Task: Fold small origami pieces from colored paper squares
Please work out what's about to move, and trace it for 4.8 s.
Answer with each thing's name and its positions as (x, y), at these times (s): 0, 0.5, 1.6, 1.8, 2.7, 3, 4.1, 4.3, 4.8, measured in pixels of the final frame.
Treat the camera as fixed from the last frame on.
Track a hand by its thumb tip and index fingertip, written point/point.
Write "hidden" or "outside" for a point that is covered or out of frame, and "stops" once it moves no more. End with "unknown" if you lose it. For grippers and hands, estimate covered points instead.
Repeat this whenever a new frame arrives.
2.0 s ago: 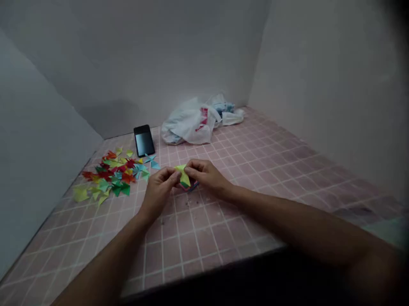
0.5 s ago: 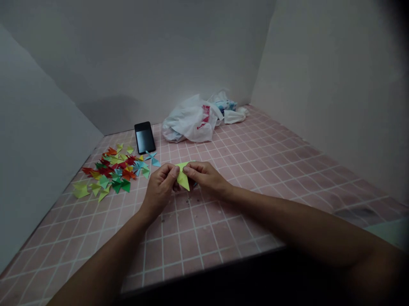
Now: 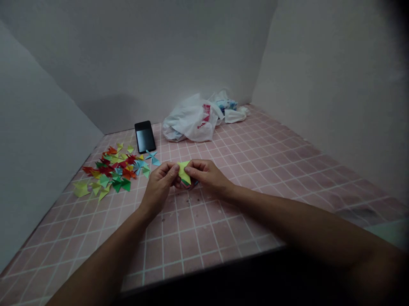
yellow-green folded origami paper: (183, 172) (183, 173) (183, 167) (182, 170) (183, 168) (182, 166) (195, 167) (195, 169) (179, 157)
left hand: (182, 166)/(181, 173) (184, 168)/(181, 176) (179, 166)/(177, 171) (179, 167)/(176, 170) (181, 170)/(179, 176) (189, 172)/(184, 179) (201, 173)/(191, 179) (199, 174)/(189, 178) (182, 161)/(176, 168)
right hand: (183, 168)/(187, 177) (180, 173)/(187, 183) (186, 160)/(188, 163) (184, 164)/(188, 168) (190, 157)/(190, 165) (182, 169)/(188, 172) (188, 157)/(197, 165) (192, 159)/(200, 165) (180, 162)/(186, 161)

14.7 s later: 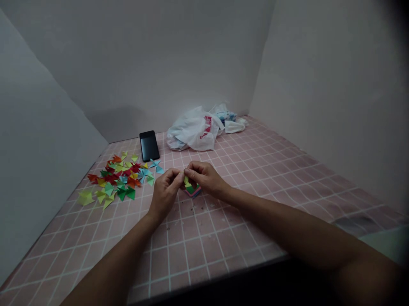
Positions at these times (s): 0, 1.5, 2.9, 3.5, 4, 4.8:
left hand: (184, 173)/(185, 181) (180, 169)/(182, 176) (186, 174)/(185, 172) (186, 174)/(181, 173) (186, 175)/(183, 176) (185, 173)/(183, 176)
right hand: (183, 171)/(191, 179) (184, 171)/(189, 175) (184, 173)/(186, 171) (186, 176)/(187, 177) (186, 177)/(188, 179) (180, 176)/(188, 184)

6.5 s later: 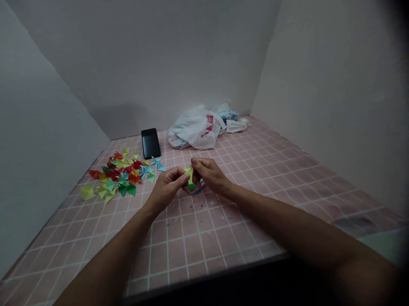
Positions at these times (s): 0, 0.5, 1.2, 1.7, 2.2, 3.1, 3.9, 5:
left hand: (192, 175)/(188, 182) (192, 176)/(189, 184) (185, 170)/(184, 176) (189, 171)/(185, 174) (185, 172)/(182, 170) (185, 173)/(184, 173) (187, 172)/(182, 169) (184, 172)/(183, 175)
right hand: (190, 158)/(194, 176) (185, 164)/(192, 179) (184, 171)/(187, 169) (190, 170)/(191, 174) (187, 172)/(190, 176) stops

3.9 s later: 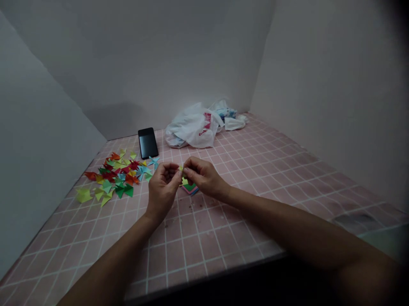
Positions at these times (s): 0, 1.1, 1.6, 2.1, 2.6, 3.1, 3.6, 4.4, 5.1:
left hand: (184, 172)/(178, 169) (181, 172)/(180, 175) (181, 169)/(180, 172) (183, 170)/(181, 173) (181, 169)/(179, 173) (181, 169)/(181, 179) (187, 174)/(183, 185) (184, 170)/(182, 176) (180, 168)/(178, 170)

